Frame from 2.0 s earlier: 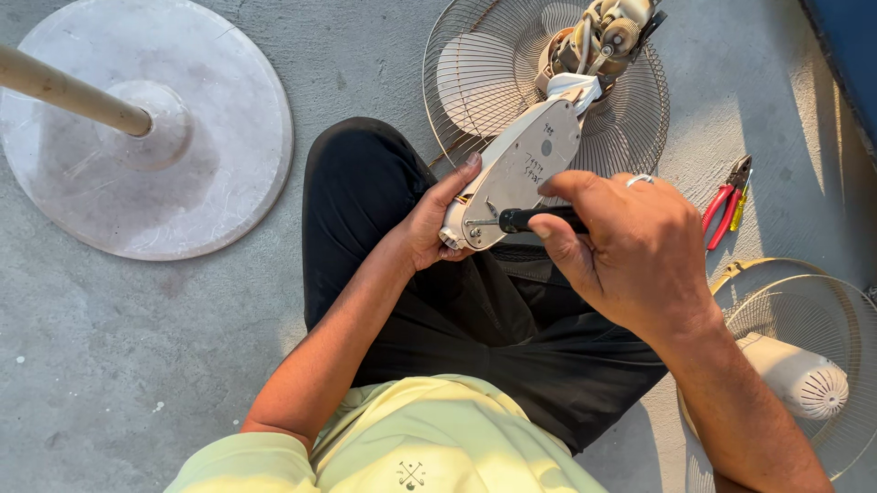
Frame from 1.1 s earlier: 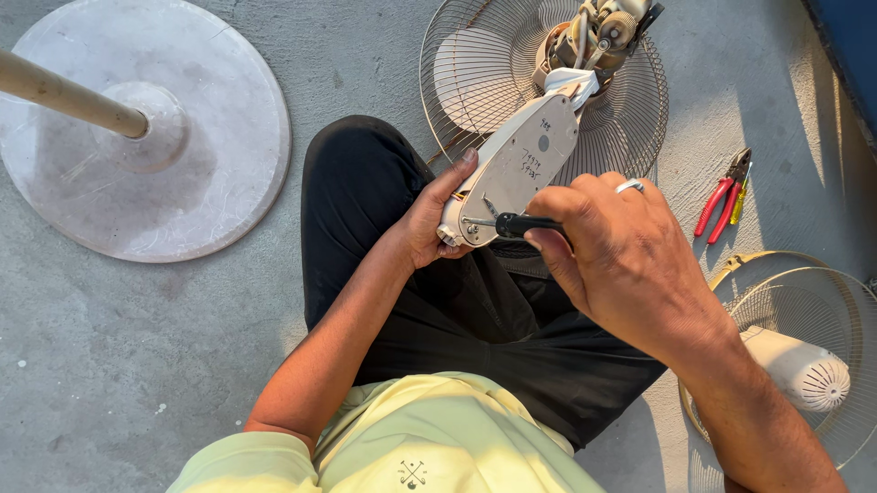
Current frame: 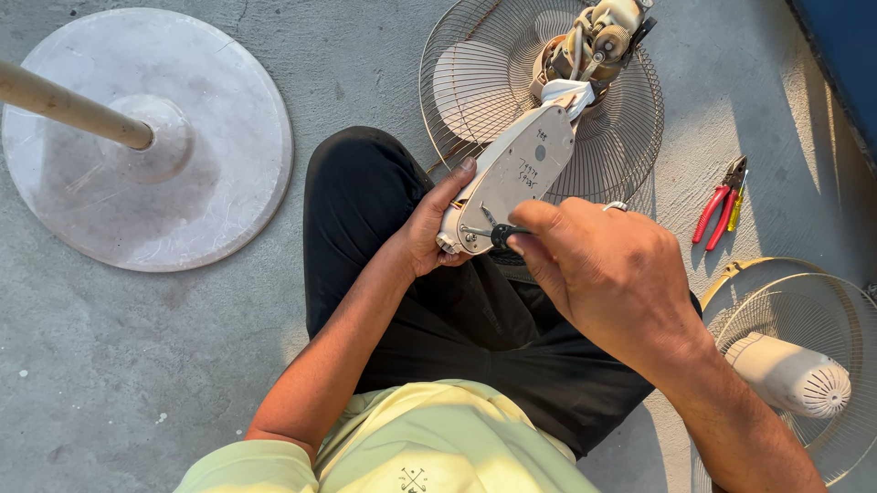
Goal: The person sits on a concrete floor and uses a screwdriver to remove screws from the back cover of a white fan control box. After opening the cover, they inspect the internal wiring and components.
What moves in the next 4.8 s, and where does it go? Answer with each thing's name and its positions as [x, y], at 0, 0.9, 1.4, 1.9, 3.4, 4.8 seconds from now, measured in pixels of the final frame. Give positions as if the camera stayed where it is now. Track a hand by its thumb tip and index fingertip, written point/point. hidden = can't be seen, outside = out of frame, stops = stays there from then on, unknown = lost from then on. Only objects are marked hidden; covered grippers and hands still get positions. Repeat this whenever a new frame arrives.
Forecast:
black-handled screwdriver: [504, 236] [520, 225] [506, 236] [499, 231] [493, 228] [544, 277]
right hand: [516, 248]/[526, 217] [516, 242]/[552, 178] [511, 265]/[527, 216] [501, 222]/[538, 246] [478, 257]/[519, 223] [550, 291]/[563, 269]

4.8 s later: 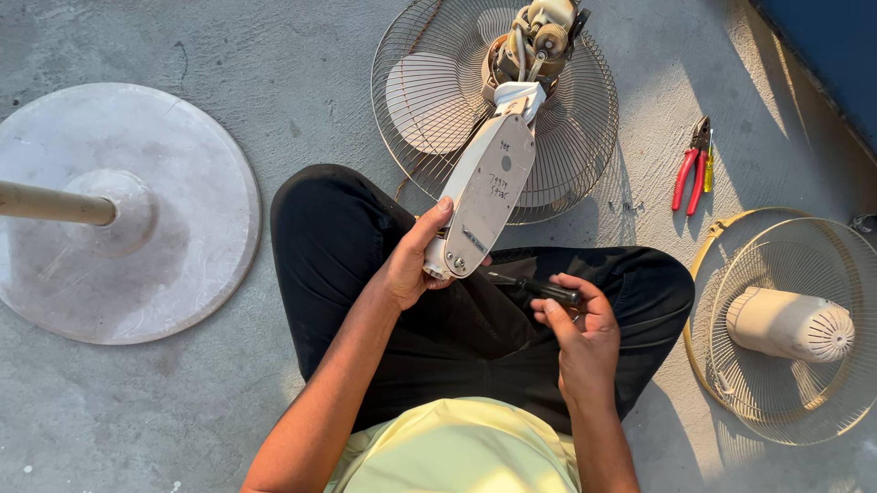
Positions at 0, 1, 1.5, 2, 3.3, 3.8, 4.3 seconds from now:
black-handled screwdriver: [540, 288] [519, 289] [517, 277] [498, 286] [488, 284] [476, 297] [493, 280]
white fan control box: [484, 193] [489, 194] [487, 195] [488, 196] [481, 206] [474, 204] [479, 214]
left hand: [441, 200]/[482, 232] [447, 207]/[482, 247] [447, 208]/[480, 246] [447, 208]/[476, 246] [443, 212]/[471, 247] [439, 214]/[465, 248] [441, 213]/[471, 241]
right hand: [547, 302]/[558, 276] [532, 312]/[577, 291] [545, 321]/[571, 274] [558, 320]/[547, 304] [607, 275]/[575, 258] [553, 245]/[511, 247] [626, 248]/[574, 232]

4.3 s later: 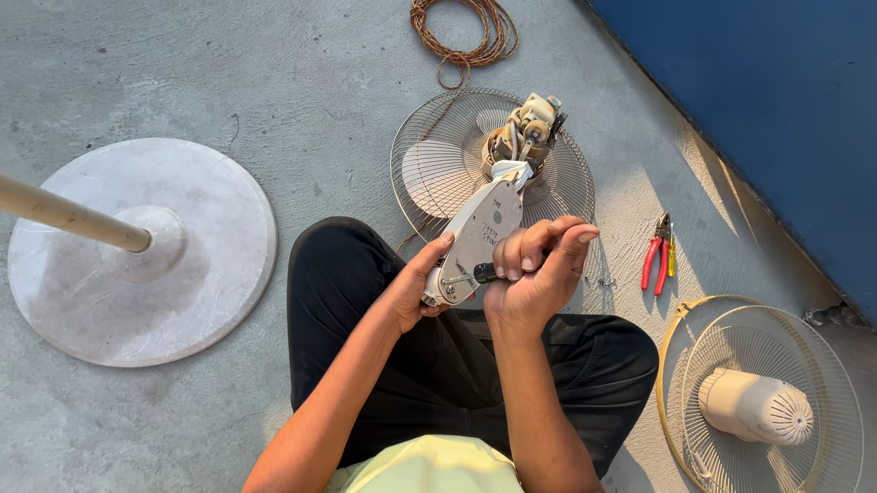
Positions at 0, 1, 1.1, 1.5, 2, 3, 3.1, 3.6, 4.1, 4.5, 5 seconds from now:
black-handled screwdriver: [485, 273] [499, 196] [495, 206] [492, 224] [488, 219] [492, 223] [496, 220] [490, 226] [494, 227] [478, 230] [489, 231]
white fan control box: [476, 240] [486, 187] [487, 190] [485, 184] [484, 186] [485, 189] [487, 188] [488, 186] [486, 191] stops
left hand: [443, 234]/[468, 267] [454, 181]/[480, 210] [455, 185]/[481, 212] [449, 186]/[473, 220] [449, 187]/[476, 218] [450, 188]/[470, 216] [449, 188]/[472, 219] [451, 186]/[467, 218] [453, 190]/[470, 224] [456, 197]/[470, 228] [456, 196]/[469, 232]
right hand: [594, 239]/[553, 232] [536, 155]/[523, 164] [528, 159]/[515, 172] [497, 209]/[519, 210] [484, 210]/[499, 194] [482, 241]/[510, 217] [480, 237]/[512, 208] [482, 247]/[509, 226] [478, 229]/[510, 230] [488, 246]/[501, 232] [474, 240]/[505, 243]

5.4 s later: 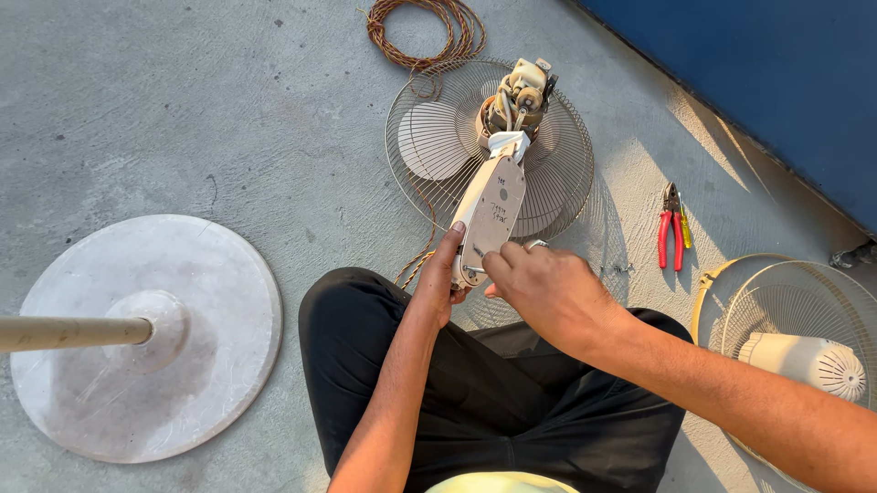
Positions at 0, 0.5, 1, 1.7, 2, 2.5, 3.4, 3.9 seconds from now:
black-handled screwdriver: [485, 271] [498, 267] [533, 273] [540, 312] [576, 291] [538, 272] [535, 265] [535, 259]
left hand: [457, 225]/[478, 258] [454, 223]/[475, 253] [448, 226]/[476, 249] [446, 239]/[477, 240] [447, 239]/[479, 242] [453, 245]/[479, 257] [458, 246]/[483, 261] [458, 250]/[479, 256]
right hand: [486, 289]/[505, 263] [496, 272]/[484, 234] [523, 294]/[530, 271] [543, 323]/[553, 306] [605, 290]/[606, 277] [545, 281]/[590, 253] [542, 271]/[573, 241] [552, 253]/[558, 240]

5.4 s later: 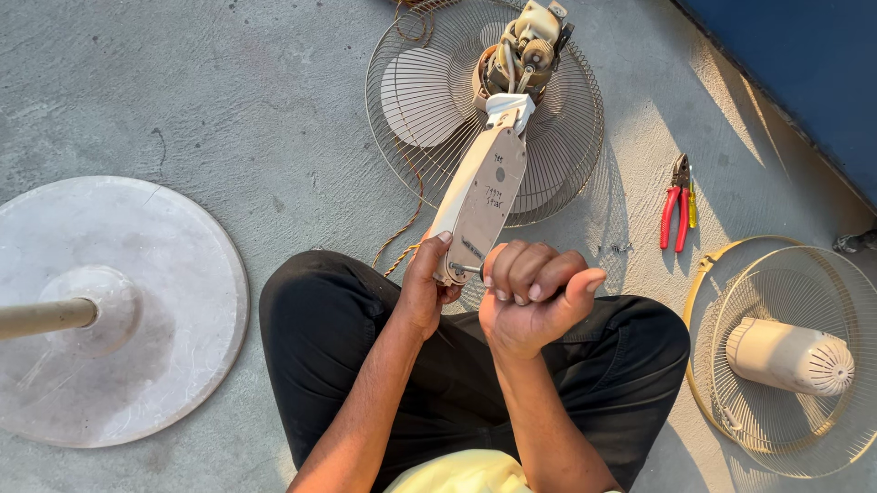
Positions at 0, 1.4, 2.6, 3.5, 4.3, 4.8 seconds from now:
black-handled screwdriver: [482, 271] [520, 266] [488, 269] [495, 291] [487, 289] [541, 260]
left hand: [442, 236]/[459, 248] [452, 230]/[468, 256] [462, 238]/[474, 262] [452, 229]/[467, 245] [454, 230]/[467, 250] [447, 232]/[453, 215]
right hand: [602, 278]/[539, 292] [590, 274]/[575, 227] [548, 235]/[522, 265] [460, 273]/[471, 267] [463, 271]/[470, 268] [560, 251]/[573, 226]

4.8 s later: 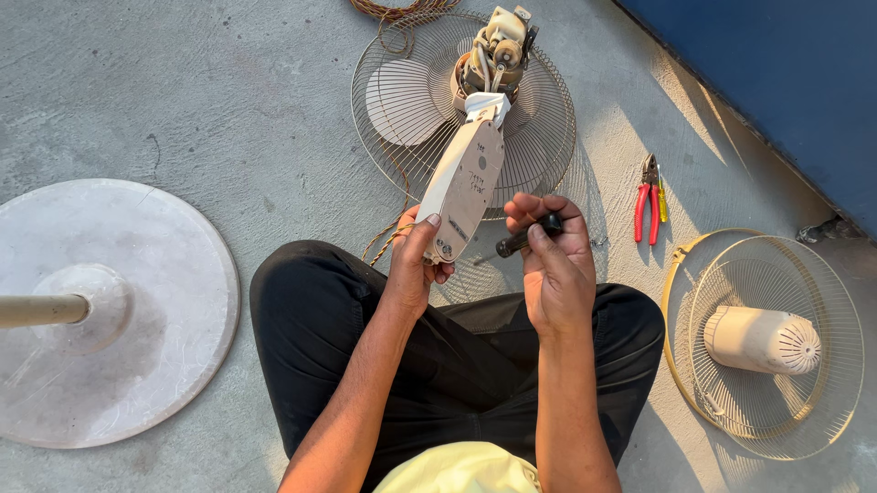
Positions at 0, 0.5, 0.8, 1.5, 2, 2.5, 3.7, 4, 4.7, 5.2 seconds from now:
black-handled screwdriver: [519, 240] [498, 246] [500, 247] [488, 248] [485, 253] [486, 255] [487, 251] [492, 252] [488, 255] [483, 250]
left hand: [430, 219]/[437, 206] [423, 215]/[428, 205] [423, 216]/[428, 205] [422, 214]/[426, 204] [421, 217]/[426, 205] [421, 216]/[424, 204] [422, 218]/[427, 205] [420, 218]/[422, 205] [421, 218]/[427, 205] [408, 206]/[435, 221]
right hand: [536, 230]/[547, 206] [517, 251]/[543, 233] [515, 256]/[543, 240] [497, 258]/[511, 233] [507, 252]/[506, 249] [511, 255]/[511, 243] [519, 237]/[514, 238] [516, 255]/[518, 245] [511, 247]/[524, 235] [577, 236]/[531, 232]

